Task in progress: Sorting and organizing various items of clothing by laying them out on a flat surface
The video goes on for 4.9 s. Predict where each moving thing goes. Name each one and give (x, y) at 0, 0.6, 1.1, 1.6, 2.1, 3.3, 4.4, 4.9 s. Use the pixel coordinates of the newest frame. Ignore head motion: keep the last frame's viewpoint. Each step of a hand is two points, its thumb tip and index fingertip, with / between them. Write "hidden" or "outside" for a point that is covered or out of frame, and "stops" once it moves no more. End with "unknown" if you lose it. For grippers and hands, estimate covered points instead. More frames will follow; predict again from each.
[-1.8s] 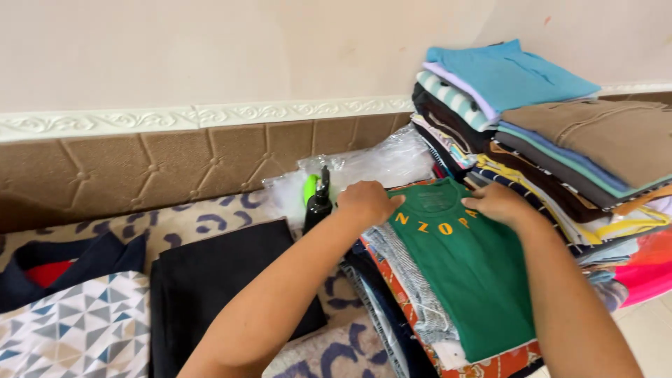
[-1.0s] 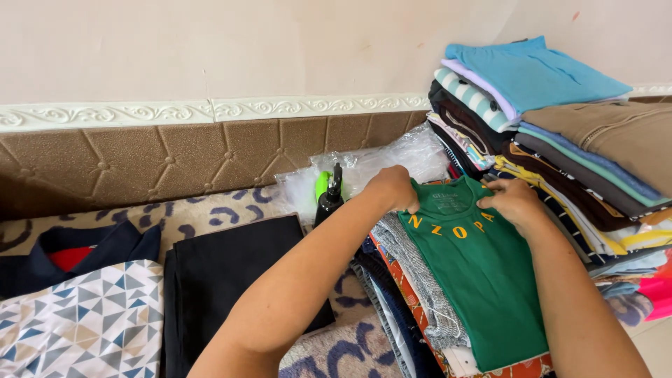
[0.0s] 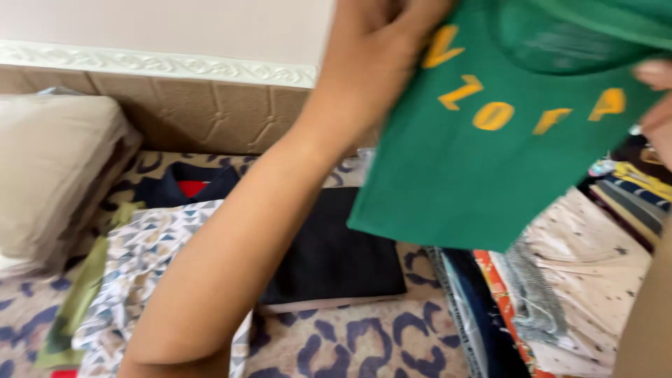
green T-shirt with yellow lettering: (483, 136) (340, 229) (332, 244) (335, 256) (331, 247) (353, 239) (334, 245) (333, 250)
left hand: outside/(437, 14) (277, 157)/(271, 149) (281, 211)/(288, 193) (350, 219)/(324, 220) (352, 205)/(323, 211) (258, 233)/(272, 227) (271, 210)/(271, 193) (283, 222)/(276, 201)
right hand: (648, 92)/(612, 77) (366, 156)/(376, 147) (359, 211)/(358, 186) (354, 200)/(343, 185) (345, 193)/(333, 175) (387, 208)/(380, 199) (381, 231)/(369, 216) (358, 218)/(354, 199)

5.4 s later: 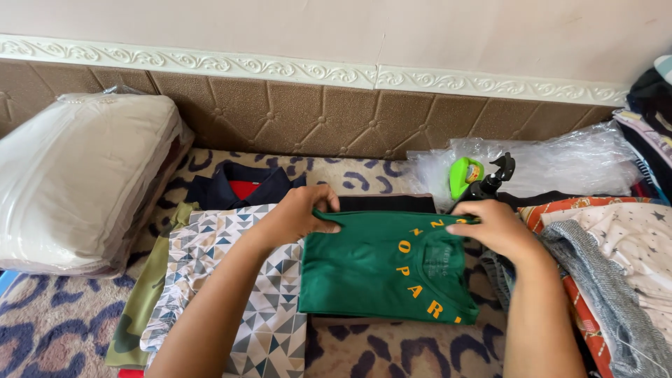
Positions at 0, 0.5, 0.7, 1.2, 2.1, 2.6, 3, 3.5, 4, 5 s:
black spray bottle: (483, 189) (483, 189) (483, 189) (483, 189) (483, 189) (483, 189) (479, 203) (429, 307) (491, 227) hidden
left hand: (338, 229)/(334, 210) (324, 229)/(318, 202) (315, 246)/(325, 223) (320, 272)/(322, 240) (356, 239)/(325, 191) (342, 222)/(315, 202) (310, 209)/(305, 202) (298, 211)/(303, 200) (298, 211)/(303, 201) (591, 245)/(582, 210)
right hand: (449, 228)/(449, 219) (426, 217)/(438, 190) (430, 212)/(440, 182) (441, 231)/(461, 202) (430, 224)/(442, 195) (434, 223)/(436, 207) (470, 191)/(504, 174) (413, 301)/(417, 292) (478, 213)/(500, 188) outside/(655, 228)

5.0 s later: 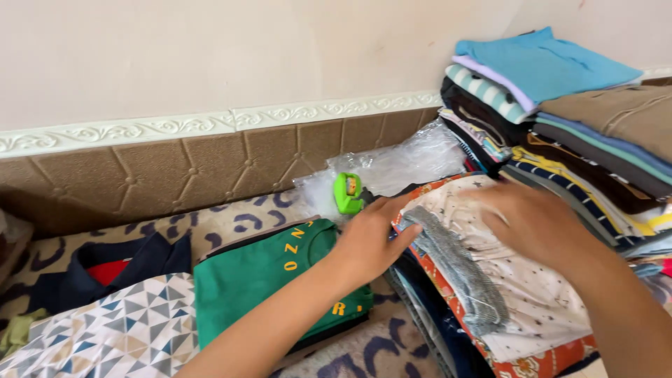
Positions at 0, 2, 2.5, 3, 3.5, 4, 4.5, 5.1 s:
white star-print shorts with gray waistband: (504, 268) (533, 183) (299, 227) (277, 286) (275, 289) (281, 297) stops
left hand: (415, 225)/(408, 197) (516, 295)/(515, 257) (214, 243)/(213, 217) (213, 302)/(194, 266) (208, 306)/(187, 271) (239, 261)/(207, 219) (268, 251)/(249, 230) (194, 245)/(205, 238)

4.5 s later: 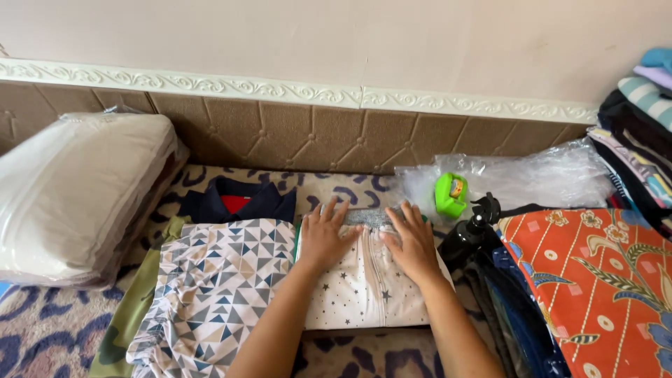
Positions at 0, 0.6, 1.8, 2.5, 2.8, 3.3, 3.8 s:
black spray bottle: (467, 235) (477, 230) (468, 210) (459, 234) (467, 222) stops
triangle-patterned shorts: (215, 294) (215, 294) (215, 294) (237, 314) (237, 314) (212, 309) (193, 308)
left hand: (361, 223)/(347, 199) (302, 199)/(308, 195) (299, 195)/(299, 188) (276, 247)/(279, 219) (272, 232)/(272, 223) (208, 226)/(194, 215) (150, 211)/(183, 207)
right hand: (384, 234)/(385, 207) (465, 228)/(489, 205) (459, 204)/(481, 198) (446, 232)/(475, 200) (427, 243)/(443, 210) outside/(290, 367) (259, 342)/(255, 334)

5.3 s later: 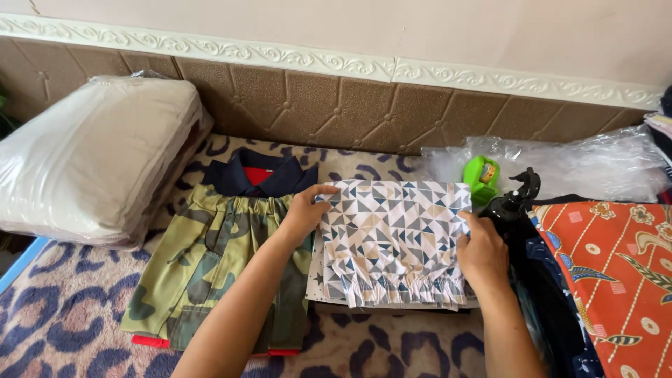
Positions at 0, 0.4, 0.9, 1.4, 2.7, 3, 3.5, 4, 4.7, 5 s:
black spray bottle: (508, 208) (508, 208) (508, 208) (508, 208) (521, 219) (460, 287) (507, 223) (503, 190) (505, 205) (505, 205)
left hand: (328, 206)/(336, 190) (325, 201)/(335, 185) (335, 197)/(330, 167) (388, 204)/(371, 183) (312, 193)/(312, 196) (312, 195)/(314, 196) (311, 193)/(311, 196) (308, 194)/(308, 196) (427, 216)/(431, 206) (579, 243)/(553, 247)
right hand: (466, 234)/(461, 211) (471, 235)/(464, 213) (458, 228)/(467, 203) (402, 206)/(405, 182) (507, 214)/(523, 201) (439, 283)/(444, 265) (485, 215)/(512, 207) (486, 174)/(513, 173) (654, 341)/(668, 277) outside

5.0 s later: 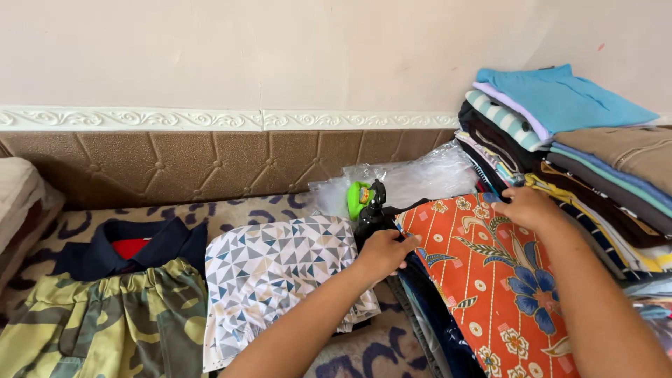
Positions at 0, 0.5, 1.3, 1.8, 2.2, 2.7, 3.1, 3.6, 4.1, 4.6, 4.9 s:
orange floral batik cloth: (499, 283) (508, 277) (524, 265) (425, 197) (230, 163) (166, 267) outside (87, 377) (132, 296) stops
left hand: (420, 236)/(410, 244) (430, 227)/(427, 210) (459, 217)/(457, 208) (374, 92)/(381, 53) (161, 102)/(164, 74) (81, 150)/(87, 136) outside (99, 260)/(56, 240) (227, 222)/(216, 199) (457, 232)/(427, 251) (461, 235)/(436, 235)
right hand: (492, 205)/(504, 195) (489, 203)/(512, 195) (571, 179)/(577, 169) unknown

